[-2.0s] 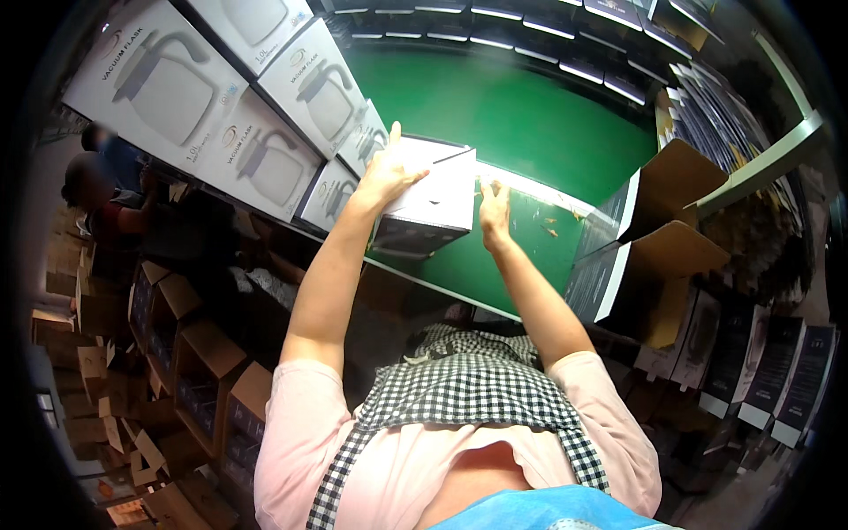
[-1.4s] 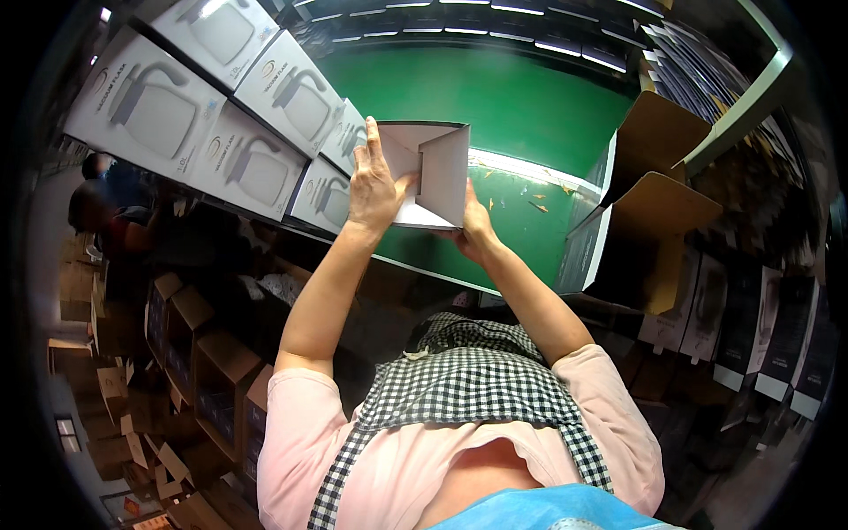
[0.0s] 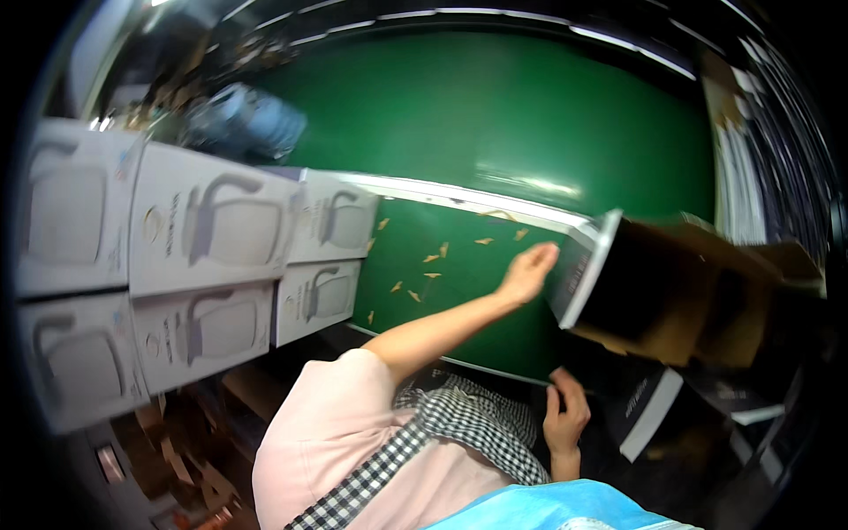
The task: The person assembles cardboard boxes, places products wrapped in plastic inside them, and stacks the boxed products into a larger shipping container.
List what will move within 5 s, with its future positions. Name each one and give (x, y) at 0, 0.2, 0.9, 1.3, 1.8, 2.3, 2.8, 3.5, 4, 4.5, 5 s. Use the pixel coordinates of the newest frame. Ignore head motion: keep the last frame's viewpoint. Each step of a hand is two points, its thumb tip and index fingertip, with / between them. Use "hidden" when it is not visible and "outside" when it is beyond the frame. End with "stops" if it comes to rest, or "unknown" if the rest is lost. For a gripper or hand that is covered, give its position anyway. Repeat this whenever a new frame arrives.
white and purple vacuum flask box: (633, 285) (633, 285) (633, 285) (633, 285) (633, 285) (633, 285) (633, 285) (683, 300) hidden hidden hidden
white and purple vacuum flask box: (669, 408) (669, 408) (726, 406) (754, 496) (785, 382) (790, 392) (790, 392) (790, 392) (790, 392) hidden hidden
white and purple vacuum flask box: (742, 302) (742, 302) (779, 349) (768, 307) (776, 390) (758, 407) (751, 372) (756, 389) (756, 389) (756, 389) hidden
left hand: (553, 248)/(552, 244) (544, 259)/(545, 221) (733, 339)/(754, 315) (730, 326)/(734, 314) (700, 412)/(716, 397) (706, 432)/(718, 421) (676, 440)/(684, 433) (670, 320)/(665, 283) unknown
right hand: (558, 388)/(569, 375) (674, 431)/(697, 423) (679, 413)/(677, 409) (707, 519)/(714, 518) (746, 406)/(749, 404) (715, 421)/(717, 411) (697, 412)/(699, 404) (626, 449)/(629, 447) (558, 498)/(560, 496) (525, 529)/(525, 529) outside

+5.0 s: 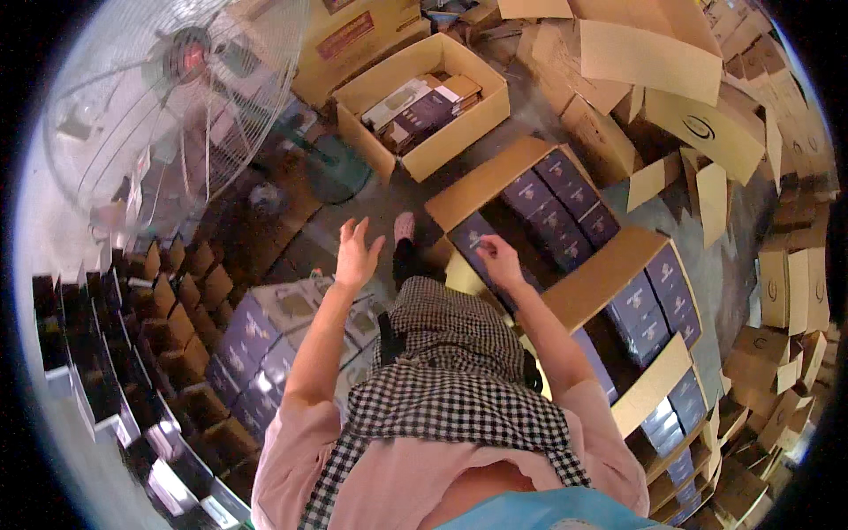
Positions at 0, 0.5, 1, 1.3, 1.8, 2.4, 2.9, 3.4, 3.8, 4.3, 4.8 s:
stack of flattened flask boxes: (417, 113) (417, 113) (419, 112) (420, 113) (421, 114) (421, 123) (422, 124) (418, 122) (420, 113) (420, 99) (428, 66)
left hand: (376, 240)/(361, 219) (385, 144)/(376, 143) (388, 118)/(377, 120) (397, 108)/(384, 120) (396, 107)/(387, 114) unknown
right hand: (478, 251)/(482, 239) (423, 129)/(432, 141) (426, 122)/(437, 136) (436, 135)/(441, 149) (456, 137)/(451, 141) (457, 138)/(453, 144) (456, 139)/(454, 145) (453, 136)/(453, 140) (454, 143)/(459, 145) (469, 144)/(465, 147) (495, 138)/(495, 140)

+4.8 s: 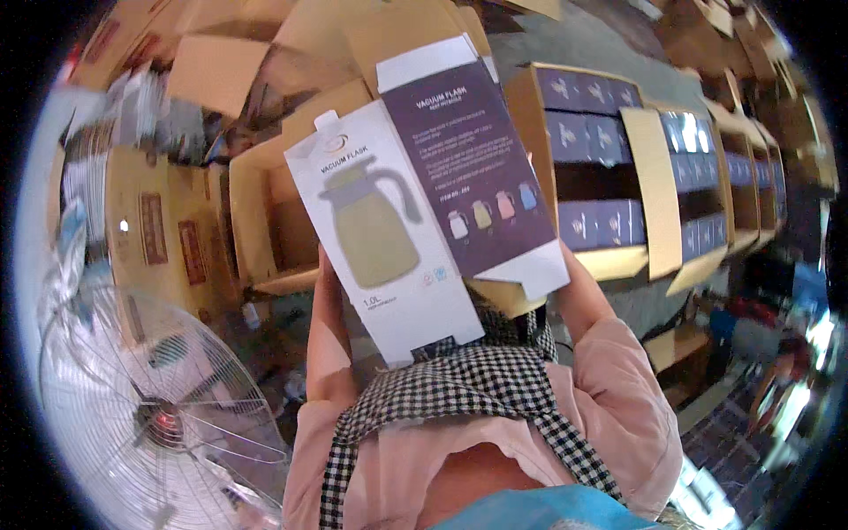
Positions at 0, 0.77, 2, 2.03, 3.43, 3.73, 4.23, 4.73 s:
stack of flattened flask boxes: (417, 205) (489, 184) (516, 185) (523, 183) (525, 219) (532, 238) (530, 251) (631, 201)
left hand: (319, 224)/(345, 212) (390, 164)/(413, 173) (527, 151)/(527, 182) (533, 150)/(532, 181) (570, 344)/(594, 347) (556, 341)/(570, 339) (579, 305)/(571, 289) (646, 172)/(619, 181)
right hand: (528, 195)/(508, 190) (560, 229)/(546, 215) (492, 308)/(504, 294) (491, 305)/(503, 292) (500, 127)/(506, 146) (495, 174)/(498, 187) (442, 233)/(460, 241) (570, 289)/(578, 278)

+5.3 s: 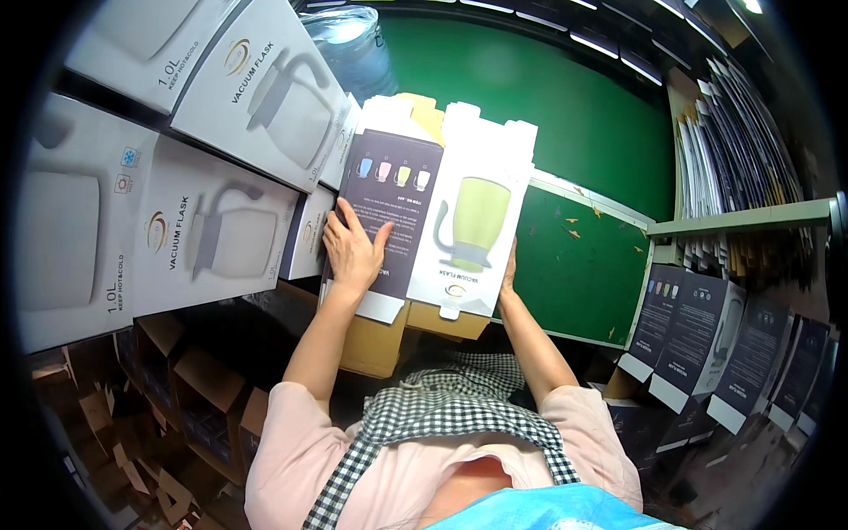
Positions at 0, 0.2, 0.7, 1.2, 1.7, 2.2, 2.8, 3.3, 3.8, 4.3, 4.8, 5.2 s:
white and purple vacuum flask box: hidden hidden (443, 221) (708, 361) (661, 328) (678, 352) (680, 349) (606, 312) (561, 263) (657, 240) (643, 268) (649, 265)
blue flask in plastic wrap: (350, 56) (350, 56) (350, 56) (350, 56) (350, 56) (350, 56) (350, 56) (350, 56) (350, 56) (350, 56) (401, 63) (551, 32)
left hand: (386, 225)/(339, 200) (375, 215)/(330, 199) (382, 198)/(332, 192) (690, 247)/(678, 252) (597, 321)/(583, 324) (652, 454)/(686, 365) (720, 353)/(705, 297) (652, 285)/(638, 233) (580, 250)/(588, 201) (435, 119)/(422, 104) (375, 71)/(364, 57) outside
right hand: (518, 235)/(491, 225) (538, 232)/(521, 229) (507, 239)/(519, 220) (807, 346)/(792, 296) (774, 397)/(777, 347) (747, 257)/(739, 246) (691, 282)/(751, 249) (598, 275)/(613, 260) (574, 271)/(559, 274) (662, 290)/(682, 279) (645, 311)/(651, 305) (630, 309)/(632, 301)

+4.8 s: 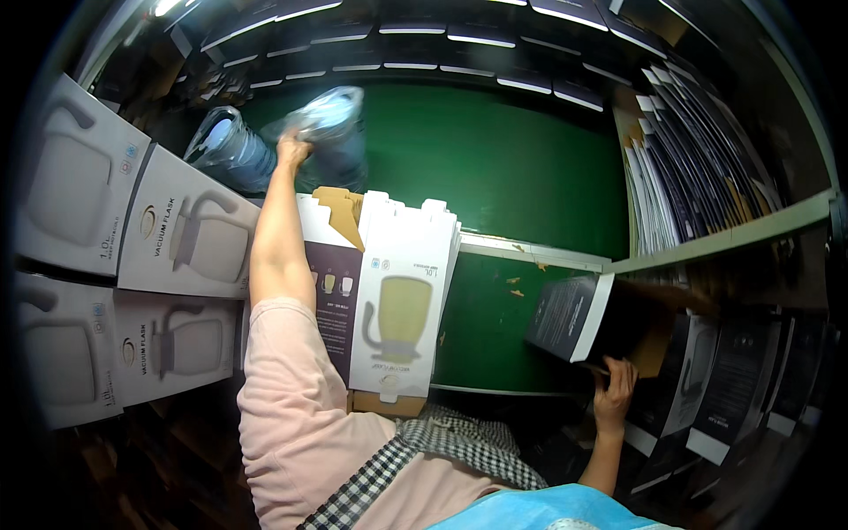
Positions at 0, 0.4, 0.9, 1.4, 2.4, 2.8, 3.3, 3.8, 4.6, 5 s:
white and purple vacuum flask box: (596, 325) (598, 324) (626, 336) (563, 380) (594, 355) (600, 367) (582, 357) stops
blue flask in plastic wrap: (329, 135) (457, 113) (608, 421) (700, 462) (642, 397) hidden hidden hidden hidden hidden
left hand: (310, 143)/(299, 128) (305, 87)/(295, 53) (526, 448)/(512, 304) (661, 327)/(635, 316) (606, 360)/(587, 325) (574, 380)/(578, 320) (537, 364)/(558, 343) (540, 359)/(555, 337) (557, 366)/(566, 339) (555, 367)/(562, 332)
right hand: (600, 369)/(606, 364) (580, 372)/(581, 365) (578, 372)/(581, 356) (560, 397)/(555, 389) (672, 311)/(682, 310) (613, 406)/(619, 367) (574, 397)/(590, 370) (586, 389)/(596, 362) (590, 386)/(618, 377) (594, 391)/(601, 388)

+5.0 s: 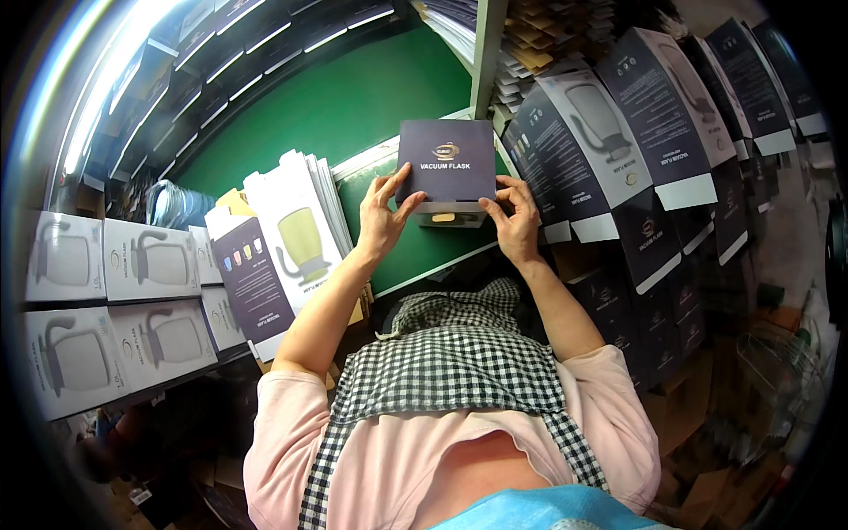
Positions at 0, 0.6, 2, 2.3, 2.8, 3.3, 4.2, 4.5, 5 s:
white and purple vacuum flask box: (448, 170) (447, 166) (444, 163) (446, 149) (412, 96) (377, 117) stops
white and purple vacuum flask box: hidden hidden hidden hidden (277, 263) (215, 233) (367, 107) (291, 175) (378, 232)
left hand: (424, 196)/(408, 165) (417, 202)/(419, 172) (416, 154)/(412, 143) (425, 157)/(416, 155) (345, 214)/(298, 210) (153, 267)/(153, 240) (325, 228)/(253, 140) (278, 233)/(208, 238) (289, 228)/(308, 222)
right hand: (484, 198)/(495, 194) (487, 203)/(485, 180) (439, 213)/(439, 193) (466, 163)/(492, 137) (470, 97)/(470, 78) (436, 49)/(414, 41) outside (311, 58)/outside (356, 217)/(349, 124)

